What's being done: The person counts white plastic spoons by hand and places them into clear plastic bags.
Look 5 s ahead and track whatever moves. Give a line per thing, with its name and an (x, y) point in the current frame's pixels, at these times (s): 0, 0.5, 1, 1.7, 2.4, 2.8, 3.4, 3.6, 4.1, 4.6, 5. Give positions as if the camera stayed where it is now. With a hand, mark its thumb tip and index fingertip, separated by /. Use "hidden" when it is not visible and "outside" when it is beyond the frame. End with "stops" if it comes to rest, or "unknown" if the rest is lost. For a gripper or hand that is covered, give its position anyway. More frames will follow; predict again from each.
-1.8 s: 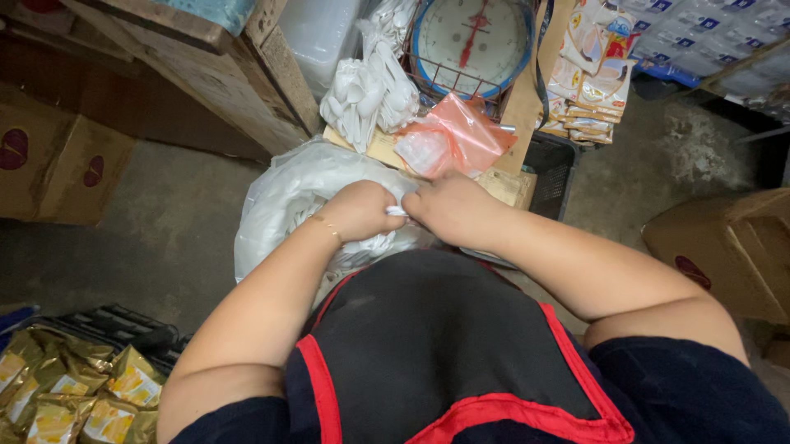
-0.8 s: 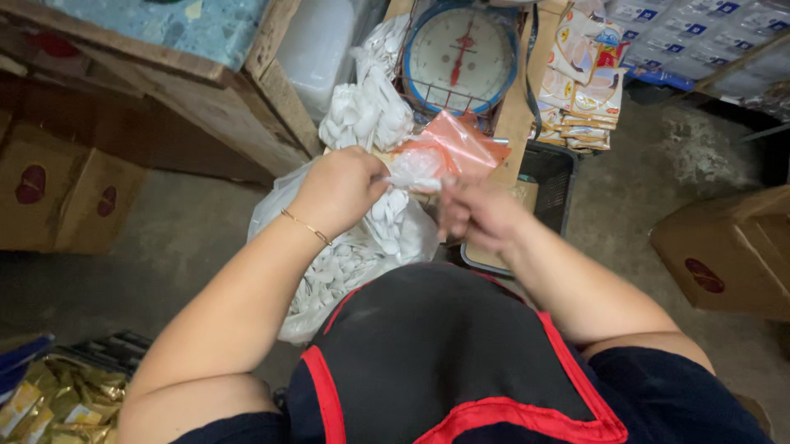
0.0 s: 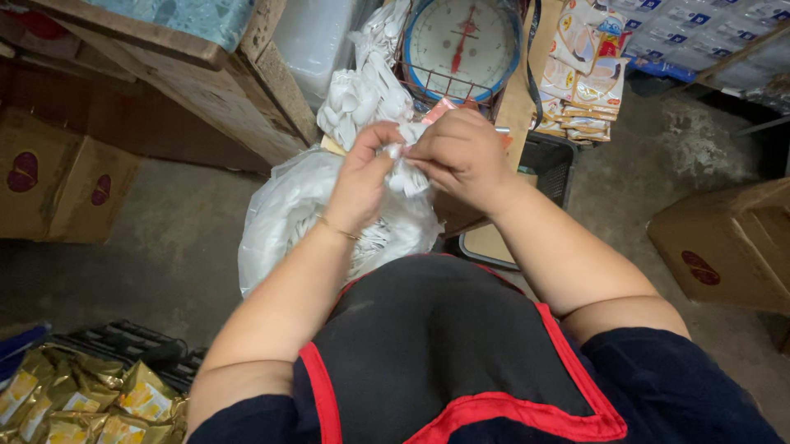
filled clear bag of white spoons: (406, 170) (414, 185) (411, 201) (411, 193) (439, 160) outside outside hidden hidden hidden hidden
small clear plastic bag: hidden hidden hidden hidden hidden hidden (419, 146) (424, 148) (449, 127) (446, 166) (451, 166)
left hand: (399, 154)/(403, 139) (400, 171)/(408, 157) (405, 188)/(406, 185) (397, 167)/(406, 151) (440, 121)/(443, 119) outside (379, 202)/(381, 195) (376, 228)/(380, 219) (405, 231)/(405, 219) (374, 209)/(332, 167) (353, 242)/(351, 233)
right hand: (412, 166)/(412, 153) (408, 182)/(423, 162) (416, 188)/(426, 168) (414, 177)/(414, 165) (487, 98)/(490, 83) (535, 97)/(535, 80) (435, 159)/(439, 145) (444, 153)/(445, 150) (474, 94)/(477, 94) (481, 130)/(487, 127) (541, 110)/(534, 121)

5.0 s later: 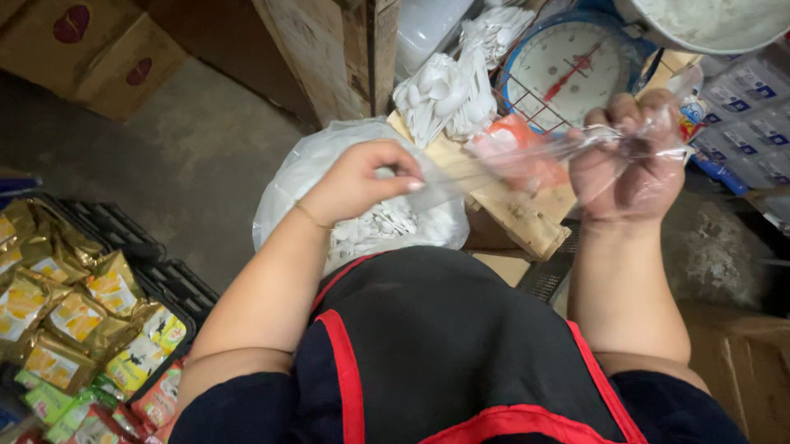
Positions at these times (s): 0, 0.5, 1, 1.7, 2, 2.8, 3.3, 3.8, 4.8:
small clear plastic bag: (549, 150) (484, 194) (459, 180) (466, 92) (475, 88) (474, 132) (464, 161) (454, 169) (222, 168)
left hand: (418, 188)/(418, 180) (386, 178)/(362, 180) (369, 174)/(363, 168) (455, 49)/(440, 67) (483, 60)/(468, 74) (463, 156)/(455, 135) (446, 157)/(449, 135) (436, 145)/(424, 124) (238, 225)/(207, 172)
right hand: (660, 129)/(647, 138) (579, 160)/(553, 156) (536, 177)/(566, 157) (485, 156)/(503, 143) (496, 127)/(513, 124) (506, 147)/(508, 137) (493, 182)/(496, 146) (487, 196)/(480, 173) (349, 287)/(346, 277)

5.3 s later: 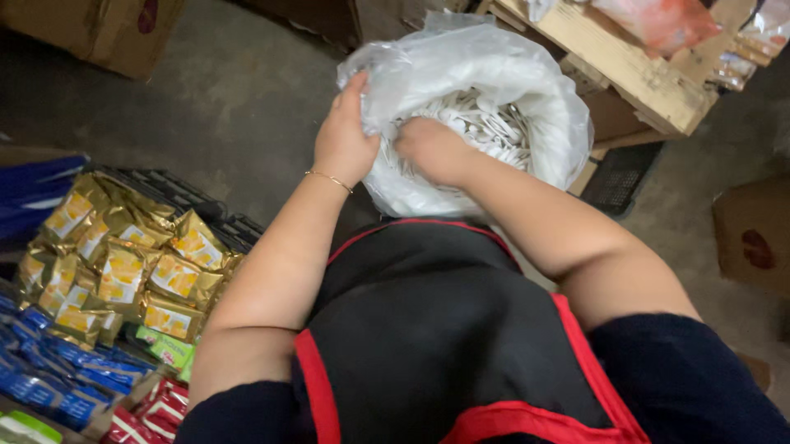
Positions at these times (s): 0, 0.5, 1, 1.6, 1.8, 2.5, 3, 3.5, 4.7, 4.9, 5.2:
small clear plastic bag: (368, 76) (346, 74) (338, 79) (356, 78) (363, 72) (474, 77) (429, 53) (491, 60) (497, 90) (494, 78) (522, 56)
large bunch of white plastic spoons: hidden hidden hidden hidden (466, 144) (500, 109) (453, 95) (513, 107) (512, 129) (507, 121) (546, 120)
left hand: (374, 132)/(359, 73) (356, 138)/(353, 80) (363, 138)/(360, 81) (385, 137)/(384, 76) (379, 136)/(357, 72) (547, 131)/(468, 75) (473, 84)/(430, 59) (545, 114)/(493, 61) (534, 141)/(524, 112) (527, 123)/(519, 102) (556, 136)/(546, 103)
right hand: (408, 160)/(403, 152) (361, 125)/(352, 103) (400, 136)/(390, 113) (434, 139)/(430, 131) (473, 166)/(461, 139) (496, 146)/(484, 123) (525, 156)/(508, 112) (521, 165)/(519, 160) outside (555, 104)/(558, 91) (555, 108)/(597, 23)

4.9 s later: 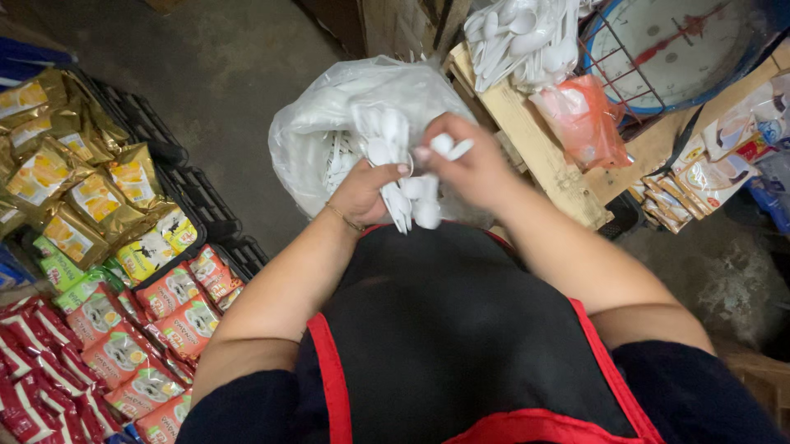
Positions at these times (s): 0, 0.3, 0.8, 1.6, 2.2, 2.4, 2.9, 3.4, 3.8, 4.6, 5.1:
small clear plastic bag: (385, 117) (412, 106) hidden hidden (395, 143) (401, 94) (405, 95) (400, 88) (460, 88) (472, 122) (475, 133)
large bunch of white plastic spoons: (389, 160) (407, 167) (416, 202) (434, 217) (396, 186) (429, 163) (456, 167) (451, 199) (447, 199) (465, 184) (465, 187)
left hand: (404, 168)/(408, 148) (424, 189)/(429, 157) (427, 221)/(438, 180) (449, 236)/(452, 192) (415, 221)/(424, 163) (439, 191)/(406, 109) (451, 227)/(413, 122) (404, 140)/(393, 105) (421, 171)/(433, 156) (431, 212)/(446, 200) (446, 197)/(447, 172)
right hand: (423, 158)/(430, 148) (403, 155)/(445, 91) (399, 193)/(391, 156) (412, 216)/(408, 186) (471, 142)/(485, 125) (414, 221)/(414, 152) (441, 172)/(431, 141) (433, 224)/(424, 200) (433, 209)/(424, 196) (456, 184)/(442, 167) (459, 188)/(447, 174)

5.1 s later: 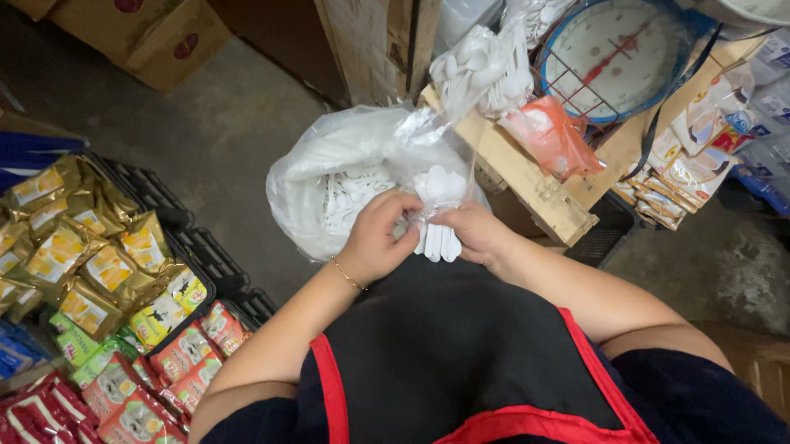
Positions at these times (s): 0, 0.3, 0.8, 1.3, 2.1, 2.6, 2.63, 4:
small clear plastic bag: (438, 166) (432, 206) (423, 212) (414, 220) (395, 187) (418, 181) stops
large bunch of white plastic spoons: (439, 216) (439, 225) (427, 223) (416, 226) (402, 199) (420, 186) stops
left hand: (417, 227)/(414, 204) (418, 251)/(421, 238) (416, 258)/(421, 243) (406, 255)/(406, 246) (371, 182)/(364, 157) (391, 188)/(394, 152) (386, 182)/(397, 160) (413, 193)/(380, 158)
right hand: (434, 217)/(421, 205) (427, 228)/(422, 204) (444, 242)/(455, 184) (431, 229)/(445, 227) (431, 180)/(436, 169) (443, 182)/(449, 154) (443, 182)/(447, 157) (436, 222)/(455, 159)

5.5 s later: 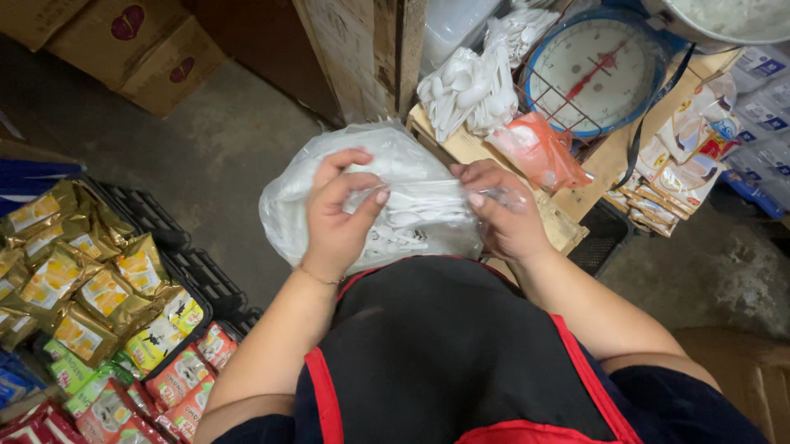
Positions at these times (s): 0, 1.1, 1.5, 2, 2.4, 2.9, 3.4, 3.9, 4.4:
small clear plastic bag: (432, 200) (717, 0) (720, 37) stops
large bunch of white plastic spoons: (426, 202) outside (711, 21) stops
small bunch of white plastic spoons: hidden hidden hidden hidden hidden (357, 233) (343, 225) (343, 213) (349, 203)
left hand: (385, 197)/(377, 189) (362, 223)/(368, 215) (366, 230)/(370, 222) (365, 260)/(374, 206) (360, 265)/(372, 219) (346, 249)/(343, 232) (339, 238)/(339, 226) (339, 229)/(347, 219) (354, 214)/(361, 207)
right hand: (471, 200)/(470, 194) (716, 15)/outside (660, 100)/(785, 71) (457, 241)/(451, 225) (460, 244)/(452, 228) (396, 251)/(388, 238) (374, 262)/(373, 241) (376, 271)/(383, 259) (377, 236)/(384, 239)

